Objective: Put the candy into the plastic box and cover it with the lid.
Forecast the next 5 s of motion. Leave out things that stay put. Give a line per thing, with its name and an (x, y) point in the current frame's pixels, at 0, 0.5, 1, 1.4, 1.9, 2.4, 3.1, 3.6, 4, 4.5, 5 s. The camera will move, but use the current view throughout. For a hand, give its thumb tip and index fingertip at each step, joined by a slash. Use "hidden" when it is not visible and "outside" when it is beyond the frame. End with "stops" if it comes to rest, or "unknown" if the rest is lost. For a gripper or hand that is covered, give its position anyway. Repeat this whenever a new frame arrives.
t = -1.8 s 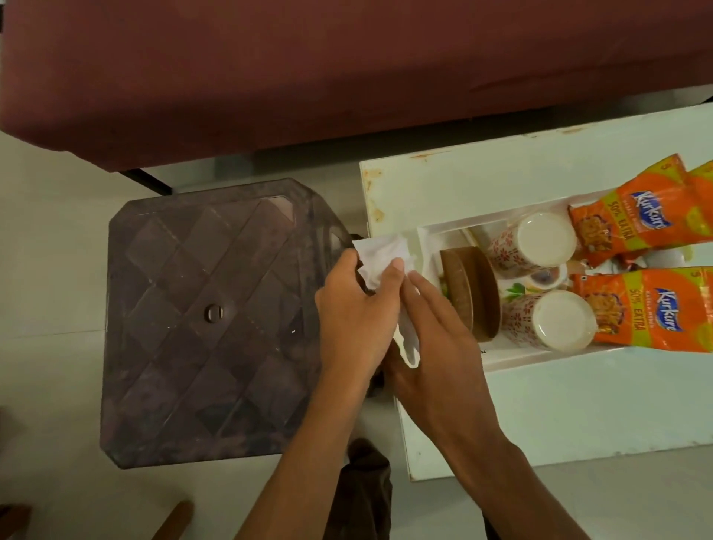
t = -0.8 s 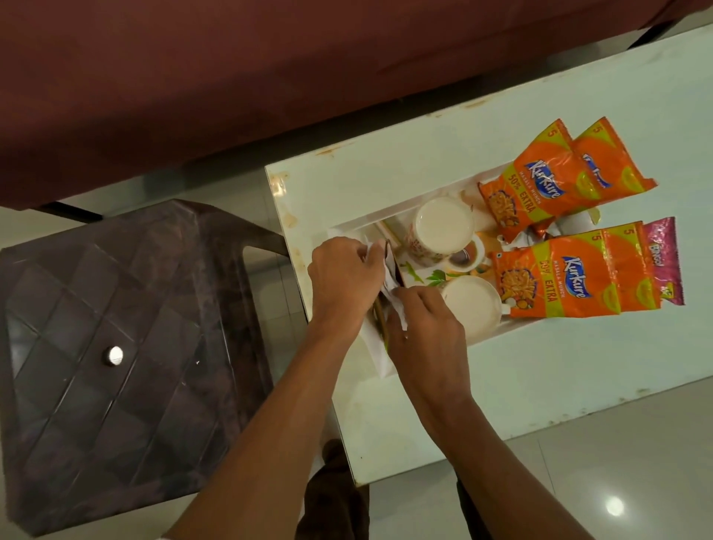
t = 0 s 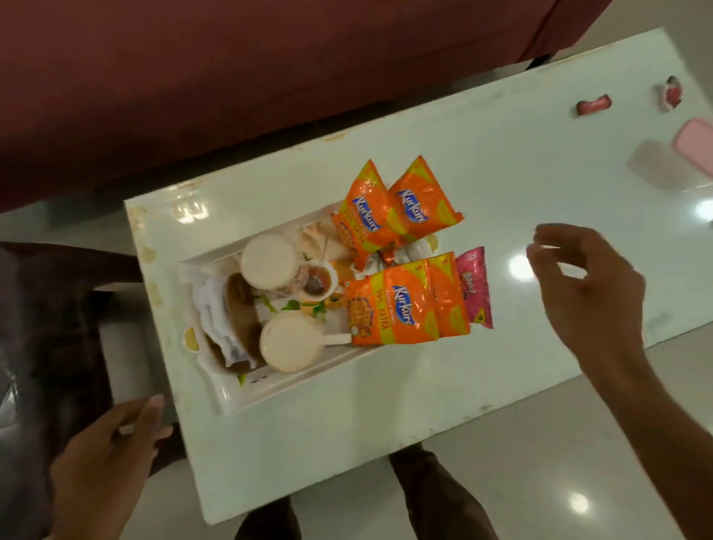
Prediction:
white tissue paper: (216, 321) (216, 321) (218, 321) (221, 322) (240, 305) (362, 253) (408, 241) (405, 242) (412, 237) stops
white serving tray with mugs and snacks: (321, 289) (325, 290) (323, 293) (325, 295) (355, 287) (472, 240) (490, 229) (483, 233) stops
left hand: (162, 396)/(166, 399) (183, 320)/(174, 313) (197, 329)/(193, 326) (197, 329)/(191, 324) (208, 313)/(201, 306) (321, 270)/(310, 263) (367, 257)/(357, 253) (364, 259)/(357, 256) (361, 262)/(341, 255) outside outside
right hand: (533, 247)/(534, 232) (446, 237)/(442, 228) (428, 239)/(424, 234) (432, 243)/(431, 235) (479, 232)/(473, 224) (625, 182)/(597, 183) (601, 185)/(599, 182) (594, 190)/(588, 186) (656, 186)/(643, 185) outside outside/(685, 128)

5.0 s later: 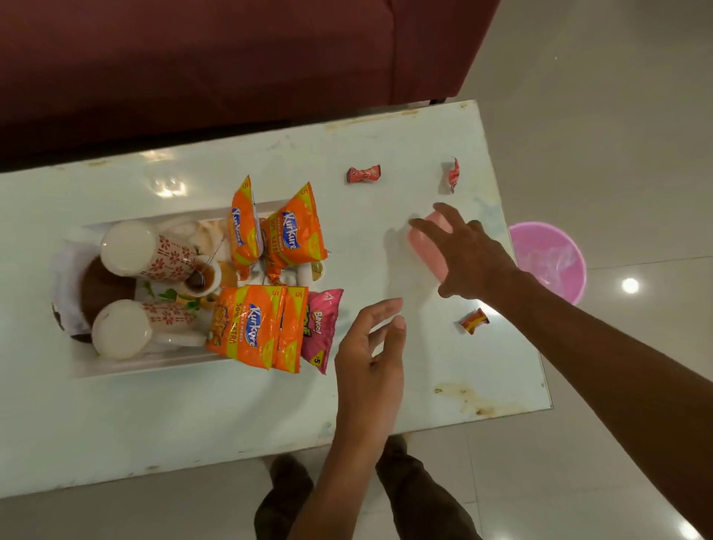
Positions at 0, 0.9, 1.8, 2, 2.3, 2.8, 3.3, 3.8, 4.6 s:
clear plastic box: (430, 252) (404, 325) (345, 337) (327, 323) (327, 325) (356, 363) (385, 350) (376, 294) (339, 294)
pink plastic lid: (437, 245) (451, 326) (446, 254) stops
yellow and brown wrapped candy: (474, 321) (474, 321) (474, 321) (474, 321) (473, 328) (372, 339) (386, 323) (373, 270) (342, 272)
red wrapped candy: (453, 175) (453, 175) (453, 175) (453, 175) (453, 175) (453, 175) (453, 175) (456, 173) (348, 305)
left hand: (401, 315)/(401, 298) (386, 325)/(396, 299) (306, 353)/(322, 325) (289, 340)/(306, 310) (289, 338)/(305, 306) (325, 365)/(332, 339) (349, 347)/(363, 323) (338, 297)/(352, 280) (309, 296)/(330, 283)
right hand: (443, 295)/(416, 220) (447, 432)/(447, 241) (422, 292)/(447, 222) (457, 301)/(461, 283) (478, 343)/(468, 320) (361, 360)/(364, 332) (394, 303)/(405, 277) (451, 157)/(457, 180) (345, 308)/(354, 297)

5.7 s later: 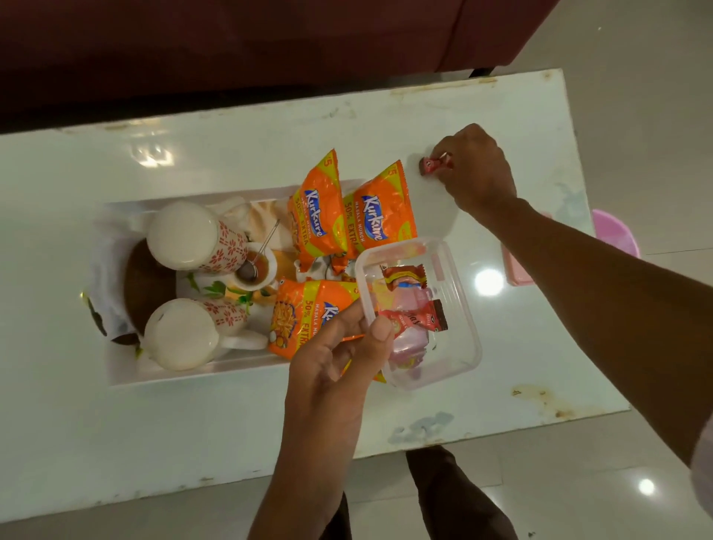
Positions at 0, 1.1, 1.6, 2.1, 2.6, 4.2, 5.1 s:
clear plastic box: (418, 313) (502, 348) (551, 326) (548, 329) (551, 353) (564, 385) (469, 258)
pink plastic lid: (521, 258) (521, 258) (530, 242) (601, 321) (556, 343) (553, 373) (468, 253)
yellow and brown wrapped candy: (404, 276) (546, 345) (627, 309) (627, 304) hidden hidden hidden
red wrapped candy: (417, 318) (496, 353) (545, 331) (531, 327) hidden hidden hidden
red wrapped candy: (437, 164) (507, 388) (560, 360) (552, 361) hidden hidden hidden
left hand: (396, 336)/(398, 300) (480, 367)/(467, 325) (535, 343)/(529, 311) (560, 339)/(494, 277) (496, 343)/(495, 301) (533, 368)/(491, 326) (432, 284)/(459, 282)
right hand: (437, 167)/(437, 154) (591, 332)/(596, 317) (501, 254)/(558, 228) (595, 340)/(637, 255) (537, 378)/(588, 282) (654, 338)/(582, 314) (507, 233)/(501, 230)

